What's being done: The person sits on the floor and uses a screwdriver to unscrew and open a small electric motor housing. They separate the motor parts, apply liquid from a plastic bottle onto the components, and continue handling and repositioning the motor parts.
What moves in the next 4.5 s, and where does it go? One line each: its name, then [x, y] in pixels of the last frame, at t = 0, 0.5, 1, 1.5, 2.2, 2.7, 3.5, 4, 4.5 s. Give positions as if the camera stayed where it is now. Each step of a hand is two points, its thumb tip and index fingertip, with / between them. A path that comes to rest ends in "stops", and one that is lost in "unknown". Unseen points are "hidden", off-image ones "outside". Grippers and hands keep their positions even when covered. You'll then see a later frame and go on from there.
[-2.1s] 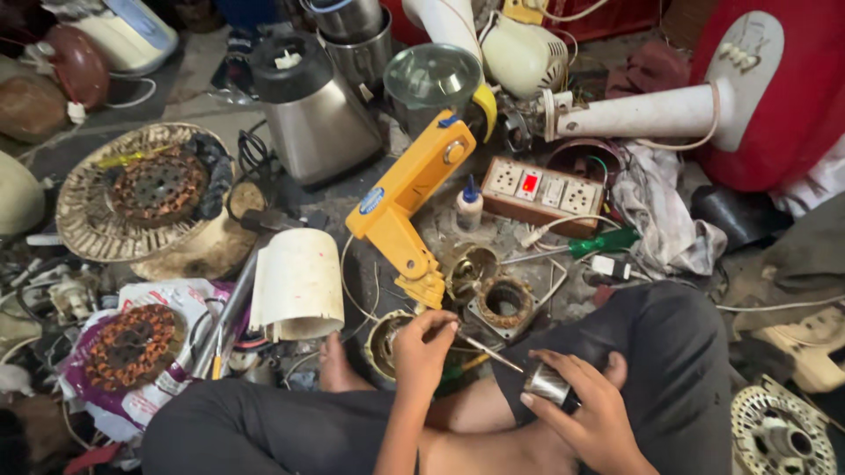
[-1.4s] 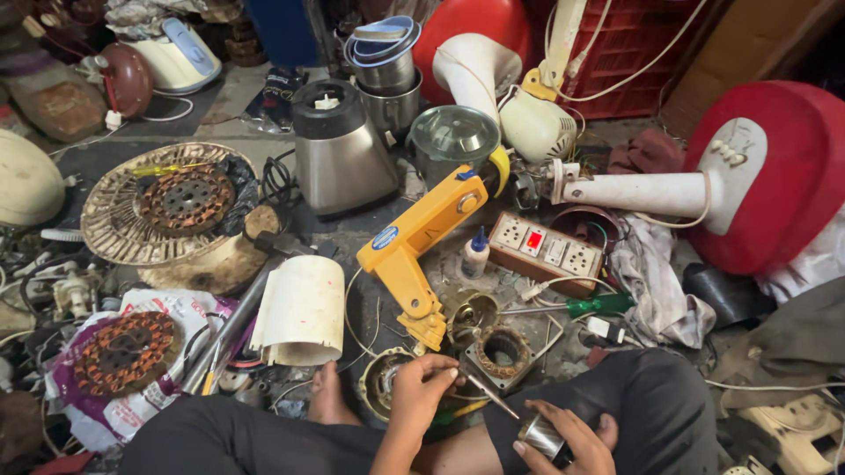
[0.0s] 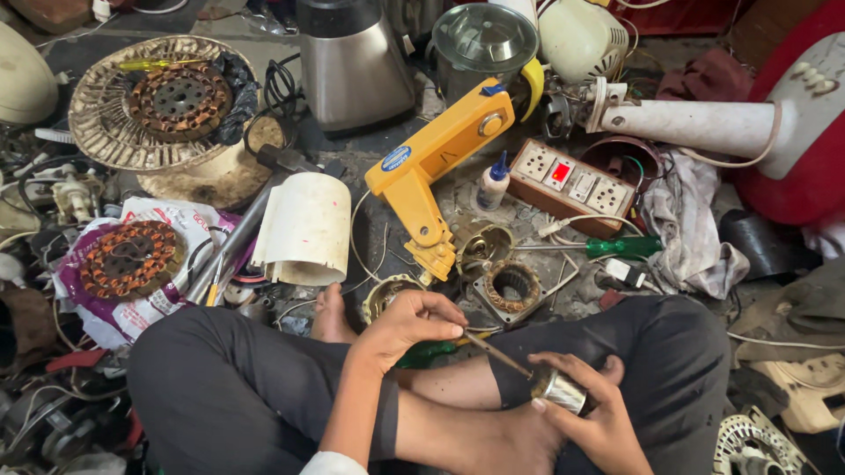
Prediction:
metal motor rotor with shaft: [553, 387] [549, 384] [554, 375] [555, 382] [541, 380] [547, 369] [541, 379] [544, 354] [411, 284]
left hand: [456, 331]/[461, 322] [487, 349]/[492, 333] [510, 345]/[507, 326] [518, 359]/[523, 350] [513, 354]/[516, 352] [507, 337]/[515, 328] [513, 359]/[515, 327] [550, 372]/[541, 332] [416, 285]/[413, 273]
right hand: [542, 410]/[539, 364] [533, 402]/[537, 359] [535, 394]/[542, 351] [540, 398]/[545, 353] [526, 391]/[539, 347] [531, 380]/[551, 334] [524, 391]/[542, 345] [556, 370]/[580, 323] [518, 391]/[529, 343]

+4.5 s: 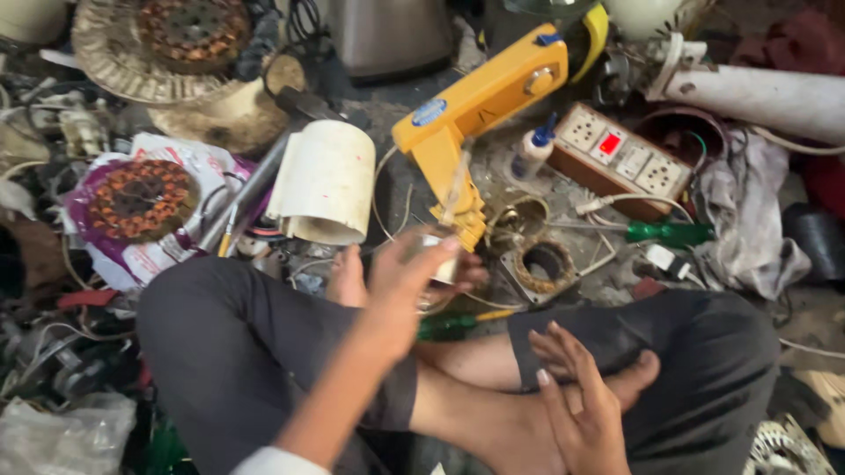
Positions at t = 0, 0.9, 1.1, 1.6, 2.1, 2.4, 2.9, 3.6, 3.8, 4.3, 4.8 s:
metal motor rotor with shaft: [440, 255] [334, 226] [354, 228] [326, 227] [373, 249] [330, 237] [368, 261] [392, 264] [374, 263] [367, 260] [414, 296]
left hand: [446, 256]/[442, 243] [344, 211]/[341, 192] [373, 236]/[347, 191] [342, 220]/[343, 195] [393, 262]/[383, 222] [351, 224]/[351, 205] [384, 261]/[383, 232] [394, 272]/[392, 248] [383, 240]/[381, 239] [374, 231]/[376, 237] [410, 267]/[415, 267]
right hand: [541, 377]/[560, 328] [490, 336]/[479, 312] [492, 335]/[480, 311] [493, 335]/[479, 314] [497, 341]/[484, 320] [498, 342]/[483, 322] [501, 342]/[487, 323] [502, 344]/[488, 327] [502, 346]/[487, 327] [499, 343]/[484, 327] [443, 330]/[447, 312]

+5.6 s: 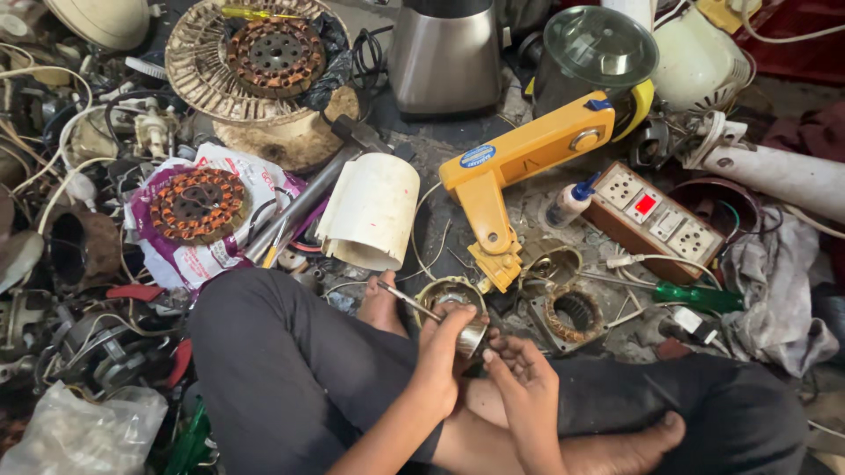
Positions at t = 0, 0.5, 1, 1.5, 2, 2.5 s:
right hand: [490, 358]/[495, 340] [481, 362]/[496, 336] [485, 362]/[496, 336] [487, 359]/[502, 335] [494, 362]/[511, 329] [495, 366]/[512, 335]

